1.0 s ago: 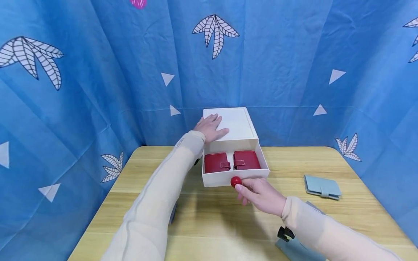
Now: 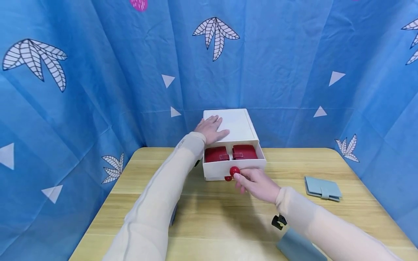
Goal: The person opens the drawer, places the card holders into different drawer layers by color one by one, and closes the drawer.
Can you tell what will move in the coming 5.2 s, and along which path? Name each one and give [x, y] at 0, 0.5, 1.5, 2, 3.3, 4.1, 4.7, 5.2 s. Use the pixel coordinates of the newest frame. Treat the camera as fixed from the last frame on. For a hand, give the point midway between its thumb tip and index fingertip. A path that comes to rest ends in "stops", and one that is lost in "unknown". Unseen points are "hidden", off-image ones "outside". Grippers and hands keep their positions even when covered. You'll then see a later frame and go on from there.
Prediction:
white top drawer with red knob: [234, 165] [234, 161] [233, 152] [232, 149] stops
right hand: [232, 182] [232, 177] [229, 165] [228, 162] [225, 157] [229, 165] [227, 169] [225, 170]

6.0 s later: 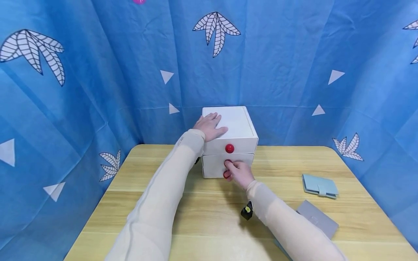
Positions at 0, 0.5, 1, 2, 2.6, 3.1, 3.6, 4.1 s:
white middle drawer with red knob: [227, 161] [229, 163] [229, 166] [230, 173] [230, 175] stops
right hand: [222, 167] [223, 172] [224, 178] [225, 193] [225, 198] [227, 203] stops

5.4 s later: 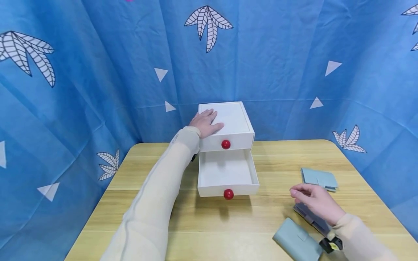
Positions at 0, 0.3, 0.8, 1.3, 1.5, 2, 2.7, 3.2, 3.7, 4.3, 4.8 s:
gray card holder: [312, 217] [312, 217] [313, 214] [313, 214] [308, 212] [292, 202] [281, 186] [277, 180] stops
right hand: [288, 191] [299, 193] [308, 206] [308, 208] [303, 206] [288, 197] [277, 182] [273, 176] stops

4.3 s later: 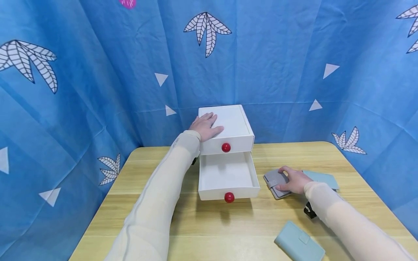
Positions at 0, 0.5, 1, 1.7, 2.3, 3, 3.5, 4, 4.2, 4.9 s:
right hand: [275, 180] [276, 179] [280, 182] [274, 182] [272, 182] [278, 181] [280, 182] [280, 181] [281, 179] [280, 172]

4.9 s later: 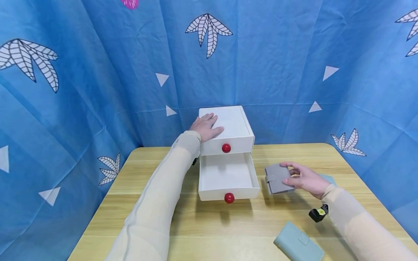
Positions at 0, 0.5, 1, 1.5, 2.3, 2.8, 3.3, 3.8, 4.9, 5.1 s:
gray card holder: [280, 178] [281, 173] [277, 169] [269, 167] [250, 169] [239, 171] [230, 175] [226, 176] [221, 179] [215, 180]
right hand: [280, 173] [281, 167] [277, 162] [268, 160] [247, 162] [235, 164] [226, 170] [222, 172] [222, 178] [217, 179]

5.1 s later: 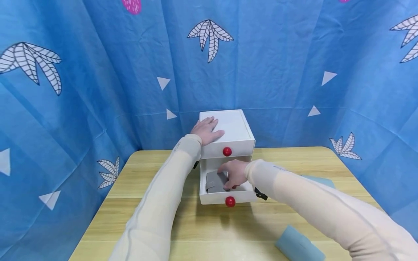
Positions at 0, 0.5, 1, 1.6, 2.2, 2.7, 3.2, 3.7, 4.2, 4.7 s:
right hand: [218, 182] [215, 184] [218, 182] [225, 163] [233, 134] [234, 125] [231, 126] unknown

